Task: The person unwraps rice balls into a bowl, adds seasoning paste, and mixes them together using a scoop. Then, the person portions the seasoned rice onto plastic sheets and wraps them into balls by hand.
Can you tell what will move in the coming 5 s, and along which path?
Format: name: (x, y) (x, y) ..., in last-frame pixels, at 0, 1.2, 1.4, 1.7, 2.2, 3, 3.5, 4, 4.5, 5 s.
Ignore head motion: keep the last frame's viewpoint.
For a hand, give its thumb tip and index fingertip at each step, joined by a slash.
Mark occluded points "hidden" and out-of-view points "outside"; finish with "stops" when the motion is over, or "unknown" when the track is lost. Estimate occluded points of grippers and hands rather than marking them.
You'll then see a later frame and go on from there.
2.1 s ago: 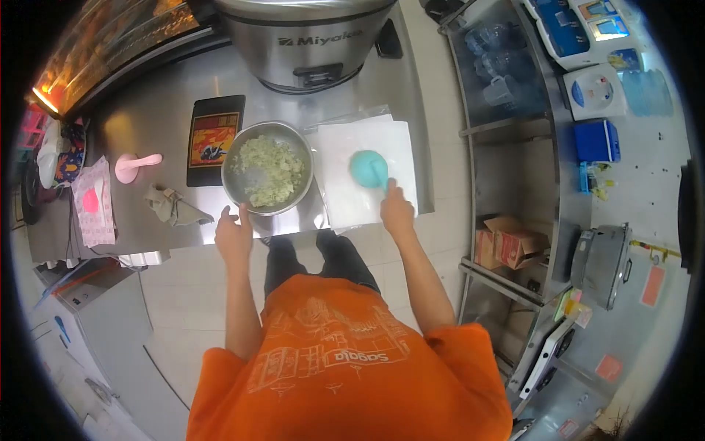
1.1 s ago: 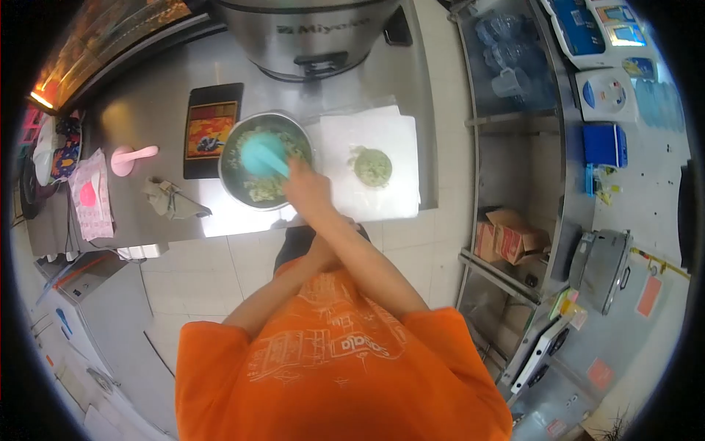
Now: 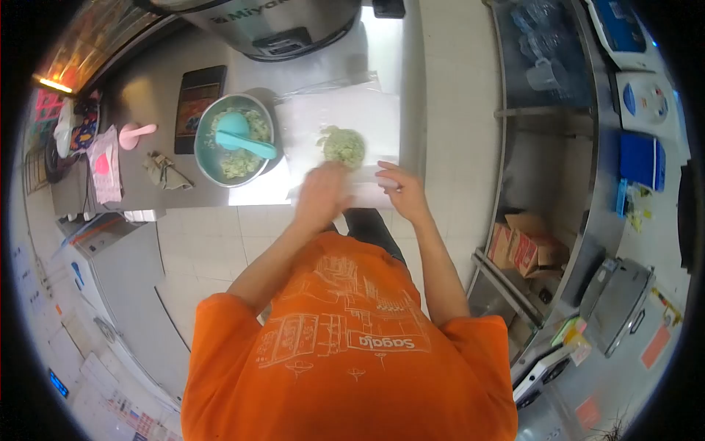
white wrapper with rice portion: (343, 149) (344, 161) (348, 168) (337, 177) (353, 147) (350, 142) (361, 146) (250, 186) (194, 183) (193, 174)
left hand: (346, 190)/(350, 178) (347, 163)/(331, 126) (335, 173)/(338, 156) (308, 182)/(313, 167) (320, 154)/(320, 148) (319, 155)/(323, 147) (338, 148)/(348, 134) (229, 186)/(242, 174) (193, 211)/(196, 208) (204, 184)/(195, 168)
right hand: (383, 190)/(378, 174) (353, 154)/(351, 145) (352, 177)/(350, 167) (349, 189)/(349, 177) (383, 152)/(382, 145) (373, 150)/(377, 137) (352, 165)/(370, 144) (212, 216)/(220, 185) (175, 187)/(191, 172) (247, 141)/(250, 128)

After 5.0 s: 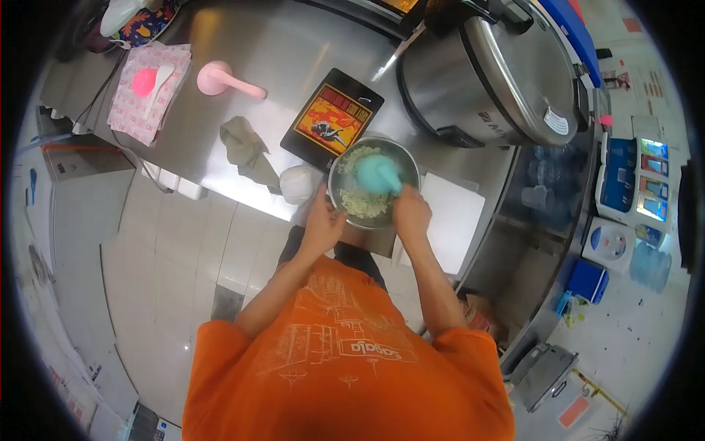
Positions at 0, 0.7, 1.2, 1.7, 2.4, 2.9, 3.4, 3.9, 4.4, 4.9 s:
teal plastic scoop: (380, 175) (393, 201) (386, 196) (392, 206) (441, 221) (450, 238) (388, 186) stops
steel mixing bowl: (373, 183) (391, 182) (396, 187) (386, 188) stops
left hand: (339, 214)/(328, 189) (368, 203)/(360, 169) (376, 221)/(373, 185) (357, 208)/(342, 182) (432, 249)/(437, 211) (428, 235)/(432, 210) (416, 234)/(414, 223) (453, 282)/(462, 269) (454, 278)/(462, 266) (459, 266)/(465, 259)
right hand: (400, 199)/(405, 188) (404, 222)/(412, 221) (393, 219)/(390, 230) (402, 223)/(399, 232) (444, 252)/(448, 250) (447, 260)/(452, 253) (438, 233)/(443, 223) (461, 283)/(457, 277) (459, 284)/(456, 276) (463, 268)/(467, 256)

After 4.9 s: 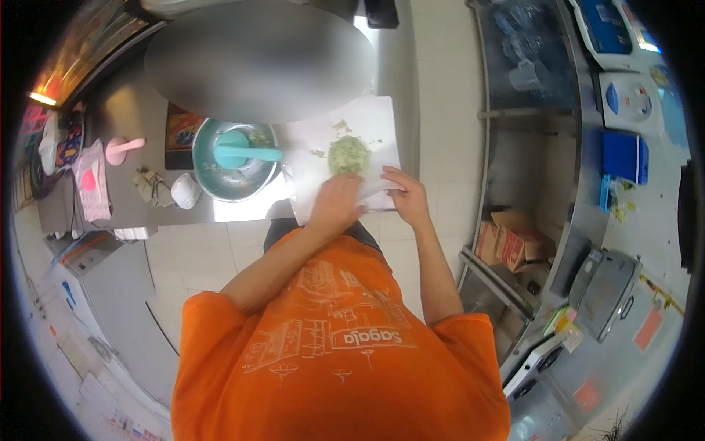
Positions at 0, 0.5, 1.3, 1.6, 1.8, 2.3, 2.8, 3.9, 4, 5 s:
white wrapper with rice portion: (348, 158) (351, 172) (350, 168) (355, 165) (355, 164) (354, 169) (351, 172) (353, 180) (352, 181) (334, 214)
left hand: (358, 196)/(360, 184) (317, 201)/(318, 195) (325, 170)/(305, 156) (351, 171)/(329, 136) (350, 170)/(332, 132) (348, 174)/(329, 133) (349, 182)/(338, 140) (324, 188)/(328, 181) (323, 194)/(329, 185) (330, 206)/(342, 202)
right hand: (387, 195)/(383, 177) (388, 196)/(385, 192) (378, 150)/(384, 136) (358, 136)/(357, 126) (357, 136)/(355, 124) (357, 140)/(357, 131) (357, 159)/(358, 154) (377, 186)/(377, 178) (375, 189)/(374, 181) (306, 224)/(320, 200)

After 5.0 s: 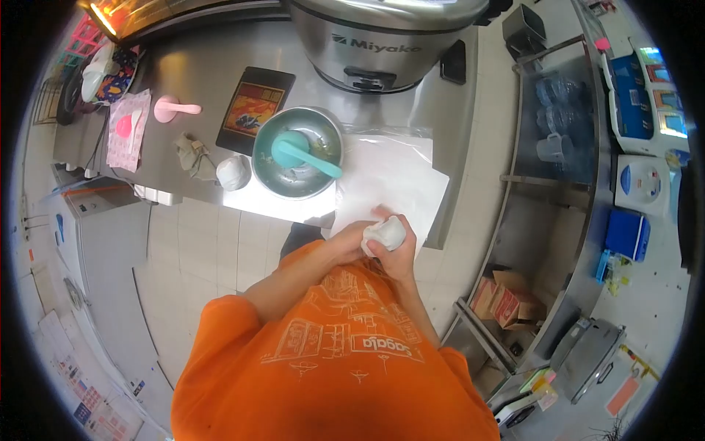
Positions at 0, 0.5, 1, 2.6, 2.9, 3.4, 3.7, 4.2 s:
white wrapper with rice portion: (233, 172) (233, 172) (233, 172) (233, 172) (233, 172) (227, 176) (196, 185) (139, 240)
white wrapper with rice portion: (383, 235) (351, 229) (271, 240) (284, 300) (231, 267) (196, 206) (181, 204) (130, 251)
stack of white wrapping sheets: (388, 190) (387, 189) (382, 179) (378, 173) stops
grey-green cleaning cloth: (195, 157) (195, 157) (195, 157) (195, 157) (195, 157) (195, 157) (195, 157) (181, 164)
left hand: (383, 228)/(392, 227) (359, 219)/(359, 211) (267, 228)/(273, 226) (287, 296)/(281, 296) (231, 264)/(227, 260) (185, 201)/(196, 191) (171, 202)/(185, 187) (122, 249)/(136, 231)
right hand: (371, 236)/(383, 219) (388, 225)/(409, 209) (354, 161)/(368, 150) (264, 210)/(271, 208) (232, 239)/(239, 227) (223, 178)/(237, 162) (190, 193)/(200, 177) (157, 168)/(156, 153)

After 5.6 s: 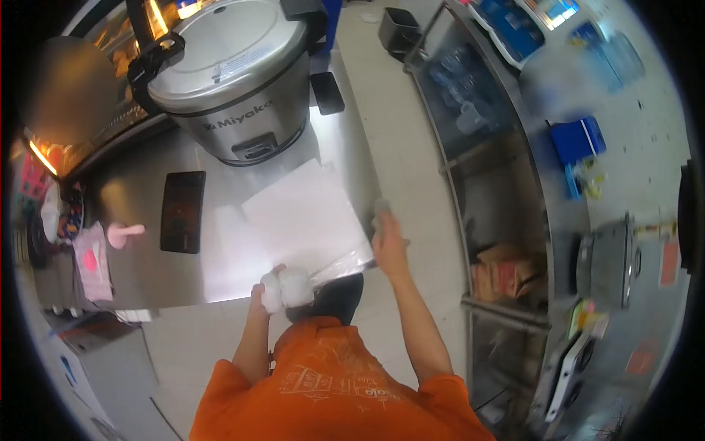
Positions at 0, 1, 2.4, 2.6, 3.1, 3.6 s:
white wrapper with rice portion: (295, 288) (346, 227) outside outside outside outside
white wrapper with rice portion: (271, 292) (335, 247) outside outside outside outside
grey-green cleaning cloth: (382, 215) (435, 145) hidden hidden hidden hidden
left hand: (257, 287)/(281, 268) (326, 250)/(315, 234) outside outside outside outside
right hand: (379, 235)/(380, 219) (448, 131)/(441, 126) outside outside outside outside

